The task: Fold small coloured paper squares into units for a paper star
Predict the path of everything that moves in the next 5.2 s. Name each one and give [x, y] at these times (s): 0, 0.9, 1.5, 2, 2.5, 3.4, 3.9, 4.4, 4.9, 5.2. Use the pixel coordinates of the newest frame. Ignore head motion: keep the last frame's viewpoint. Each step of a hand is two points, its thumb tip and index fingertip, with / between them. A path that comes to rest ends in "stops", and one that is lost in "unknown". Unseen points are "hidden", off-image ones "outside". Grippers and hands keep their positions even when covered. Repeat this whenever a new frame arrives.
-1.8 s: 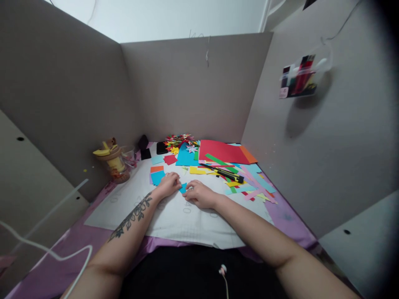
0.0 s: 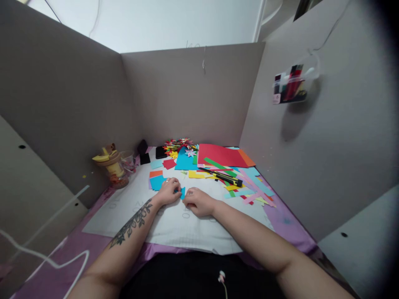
small folded blue paper: [183, 193] [180, 182] [184, 184] [180, 186] [180, 186] [183, 183] [183, 183] [182, 189] stops
left hand: [180, 192]/[180, 192] [177, 184]/[177, 186] [181, 187]/[179, 186] [183, 190]/[181, 181] [183, 190]/[181, 185] [179, 185]/[177, 181] [180, 186]/[178, 178] [182, 190]/[182, 189] [180, 189]/[184, 190] [178, 188]/[183, 190]
right hand: [190, 206]/[187, 208] [189, 191]/[188, 187] [188, 188]/[189, 191] [188, 191]/[187, 192] [188, 190]/[188, 192] [190, 187]/[190, 189] [190, 186]/[191, 188] [189, 190]/[187, 189] stops

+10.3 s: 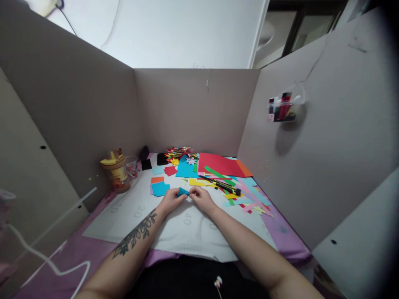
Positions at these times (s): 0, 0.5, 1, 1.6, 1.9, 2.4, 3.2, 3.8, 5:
small folded blue paper: [184, 192] [185, 192] [185, 192] [176, 191] [173, 188] [173, 188] [174, 188] [175, 191] [179, 186]
left hand: [186, 195]/[183, 199] [188, 196]/[187, 196] [187, 196]/[187, 196] [180, 192]/[180, 190] [176, 191]/[176, 188] [179, 190]/[177, 189] [177, 190]/[176, 184] [178, 189]/[178, 190] [178, 189]/[176, 182]
right hand: [190, 194]/[189, 195] [194, 195]/[192, 196] [193, 195]/[192, 196] [184, 192]/[182, 194] [181, 189]/[178, 190] [181, 190]/[180, 191] [184, 189]/[182, 188] [183, 190]/[182, 190] [181, 193]/[182, 187]

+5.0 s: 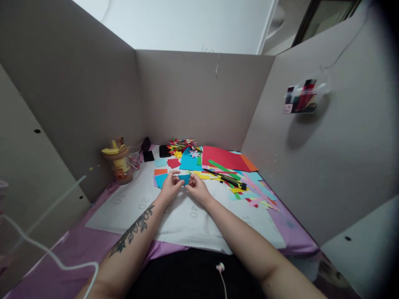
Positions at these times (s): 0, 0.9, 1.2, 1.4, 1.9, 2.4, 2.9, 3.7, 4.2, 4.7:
left hand: [183, 181]/[181, 174] [185, 185]/[184, 176] [187, 186]/[186, 180] [186, 184]/[186, 180] [187, 186]/[186, 185] [187, 186]/[184, 185] [184, 183]/[183, 181] [184, 183]/[186, 181] [184, 182]/[181, 182] [185, 183]/[182, 184]

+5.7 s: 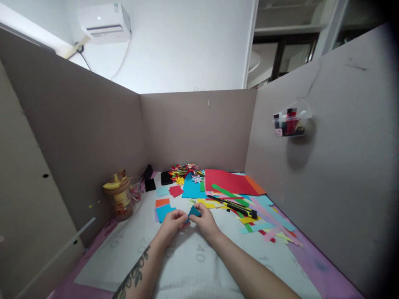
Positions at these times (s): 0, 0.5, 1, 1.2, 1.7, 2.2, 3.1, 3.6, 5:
right hand: [191, 217]/[193, 210] [189, 218]/[192, 210] [190, 215]/[193, 208] [192, 213]/[195, 206] [194, 212]/[196, 205] [191, 216]/[194, 207] [195, 213]/[198, 206] [192, 217]/[192, 212] [197, 210]/[198, 206]

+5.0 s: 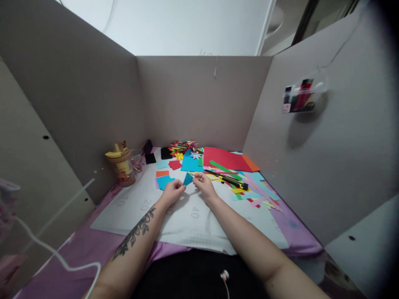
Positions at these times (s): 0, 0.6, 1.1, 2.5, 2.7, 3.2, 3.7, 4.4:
small folded blue paper: [188, 179] [190, 183] [188, 184] [186, 187] [187, 187] [186, 189] [186, 189] [181, 179]
left hand: [185, 186]/[182, 190] [186, 187]/[184, 189] [185, 188]/[184, 189] [184, 184]/[183, 183] [184, 184]/[182, 182] [184, 185]/[183, 183] [185, 186]/[186, 188] [177, 178]/[177, 181]
right hand: [193, 180]/[195, 177] [189, 187]/[191, 189] [190, 187]/[191, 184] [192, 188]/[187, 189] [191, 185]/[189, 185] [189, 186]/[188, 188] [190, 186]/[188, 188] [196, 179]/[196, 182]

